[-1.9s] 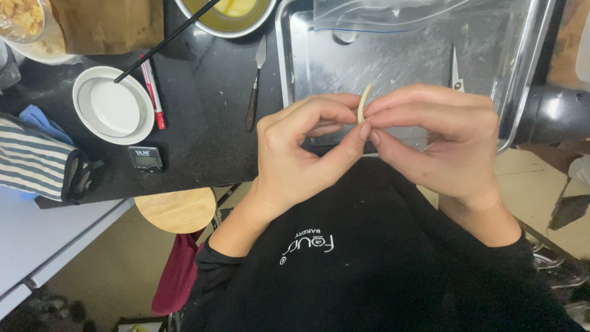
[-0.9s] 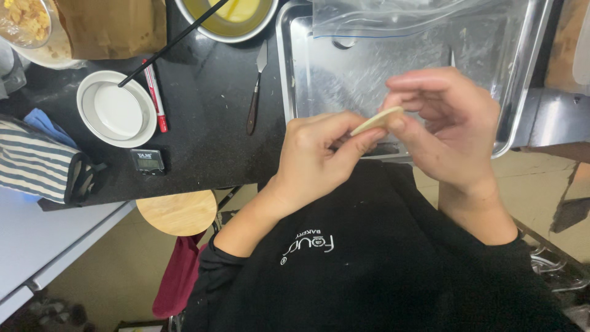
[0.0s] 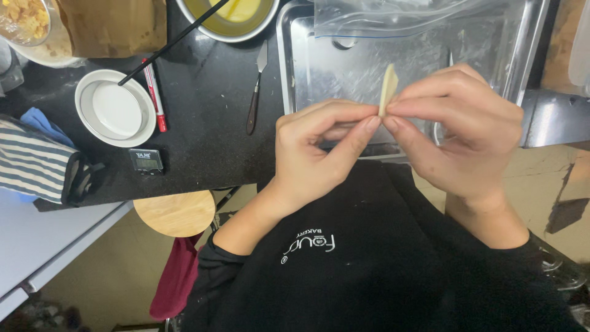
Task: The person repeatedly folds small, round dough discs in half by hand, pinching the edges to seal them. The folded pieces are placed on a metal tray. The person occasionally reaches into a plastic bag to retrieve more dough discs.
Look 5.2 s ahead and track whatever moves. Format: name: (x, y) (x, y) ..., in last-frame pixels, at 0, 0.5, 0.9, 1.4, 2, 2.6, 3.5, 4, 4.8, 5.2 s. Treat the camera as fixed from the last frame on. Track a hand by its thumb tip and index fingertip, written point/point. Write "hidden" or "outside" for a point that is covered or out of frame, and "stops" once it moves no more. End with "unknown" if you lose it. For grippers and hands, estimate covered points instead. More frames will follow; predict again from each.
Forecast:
stack of round dough discs: (387, 89) (390, 94) outside outside outside hidden outside outside (511, 34) (522, 24)
left hand: (365, 125)/(371, 110) (391, 130)/(394, 116) outside outside outside unknown
right hand: (384, 115)/(390, 103) (408, 119)/(411, 108) outside outside outside unknown

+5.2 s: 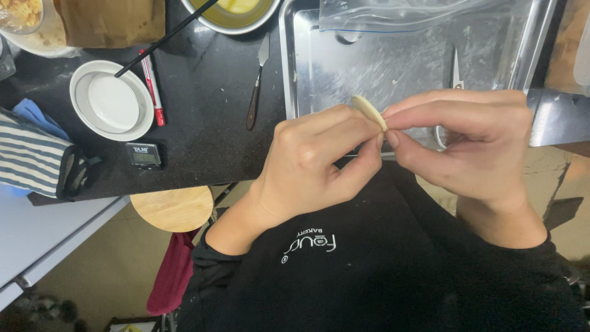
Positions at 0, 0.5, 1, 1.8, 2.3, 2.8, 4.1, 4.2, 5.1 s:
stack of round dough discs: (370, 112) (367, 114) (369, 115) (390, 92) outside outside outside (461, 8) (355, 85)
round dough disc: hidden hidden hidden hidden hidden hidden outside outside (416, 56)
left hand: (374, 140)/(377, 132) (373, 141)/(376, 136) (376, 141)/(379, 135) (396, 126)/(396, 114) outside outside (487, 3)/(470, 20) (455, 16)/(441, 35) (355, 87)/(348, 96)
right hand: (391, 130)/(387, 115) (391, 132)/(388, 115) (393, 132)/(387, 117) (407, 116)/(407, 99) outside outside outside outside (418, 39)/(429, 15)

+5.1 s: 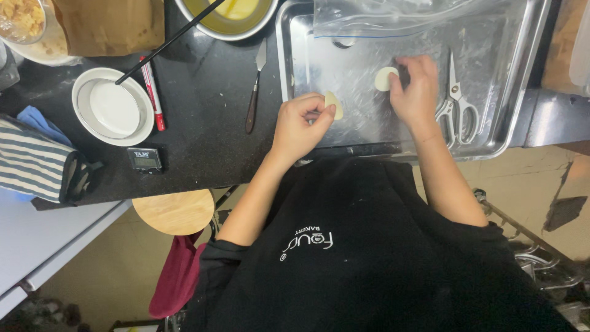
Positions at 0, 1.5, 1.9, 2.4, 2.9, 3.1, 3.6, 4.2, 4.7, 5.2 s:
stack of round dough discs: (333, 106) (314, 168) (307, 177) (306, 179) (302, 177) (302, 181) (303, 179) (298, 185) stops
round dough disc: (385, 79) (320, 152) stops
left hand: (333, 108)/(328, 115) (314, 179)/(316, 173) (310, 187)/(312, 183) (310, 191)/(311, 185) (306, 191)/(304, 187) (306, 192)/(306, 187) (303, 193)/(302, 184) (301, 197)/(301, 191) (301, 199)/(299, 194) (301, 203)/(297, 201)
right hand: (386, 66)/(393, 47) (324, 176)/(322, 176) (316, 186)/(315, 181) (317, 187)/(314, 182) (315, 188)/(314, 183) (310, 188)/(309, 187) (310, 187)/(310, 181) (306, 192)/(304, 188) stops

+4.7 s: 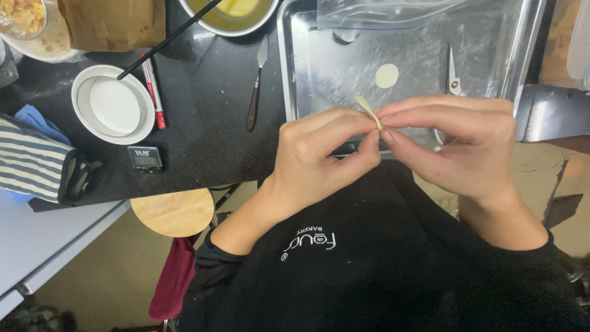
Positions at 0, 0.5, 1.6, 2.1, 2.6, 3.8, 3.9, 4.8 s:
stack of round dough discs: (370, 111) (367, 117) (367, 115) (381, 115) (348, 100) (352, 135) (348, 138) (342, 144)
round dough disc: hidden hidden (379, 132) (383, 98) (378, 85) (359, 112) stops
left hand: (377, 137)/(376, 125) (373, 146)/(370, 140) (370, 132)/(367, 127) (366, 128)/(363, 125) (338, 100)/(335, 97) (360, 158)/(361, 148) (358, 159)/(359, 149) (347, 165)/(344, 157)
right hand: (384, 128)/(384, 115) (385, 132)/(382, 121) (382, 128)/(382, 121) (400, 80)/(395, 84) (382, 74)/(395, 55) (369, 149)/(371, 141) (366, 149)/(367, 142) (357, 164)/(357, 150)

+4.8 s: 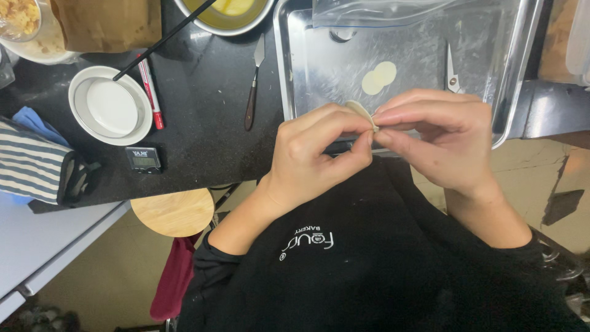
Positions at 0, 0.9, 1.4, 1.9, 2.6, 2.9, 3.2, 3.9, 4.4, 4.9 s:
stack of round dough discs: (362, 113) (388, 86) (379, 85) (366, 74) (398, 67) (396, 63) (407, 51) hidden hidden hidden
round dough disc: (385, 71) (385, 71) (385, 71) (385, 71) (419, 53) (435, 42) (413, 64) hidden hidden hidden
round dough disc: (372, 83) (372, 83) (372, 83) (372, 83) (427, 43) (444, 34) (427, 55) hidden hidden hidden
round dough disc: hidden hidden (389, 72) (373, 73) (399, 71) (396, 66) (410, 49) hidden hidden hidden
clear plastic zip bag: (389, 12) (389, 12) (389, 12) (389, 12) (389, 12) (389, 12) (389, 12) outside outside outside
left hand: (369, 137)/(367, 127) (388, 112)/(386, 103) (369, 93)/(372, 84) (363, 71)/(361, 53) (413, 54)/(415, 29) (413, 50)/(411, 35) (423, 41)/(420, 36) unknown
right hand: (380, 138)/(381, 119) (405, 106)/(404, 98) (398, 76)/(395, 76) (389, 76)/(388, 57) (397, 41)/(412, 14) (408, 30)/(413, 20) (401, 55)/(407, 41) outside outside outside

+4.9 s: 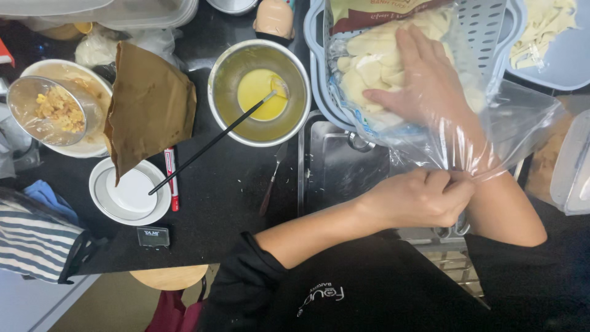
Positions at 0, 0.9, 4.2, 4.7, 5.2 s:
clear plastic zip bag: (442, 97) (415, 88) (419, 53) hidden hidden
left hand: (445, 181)/(442, 181) (398, 86)/(420, 71) (402, 19)/(414, 9) unknown
right hand: (367, 89)/(397, 23) (379, 79)/(381, 72) (328, 53)/(313, 21) (327, 45)/(325, 24) (427, 102)/(420, 84)

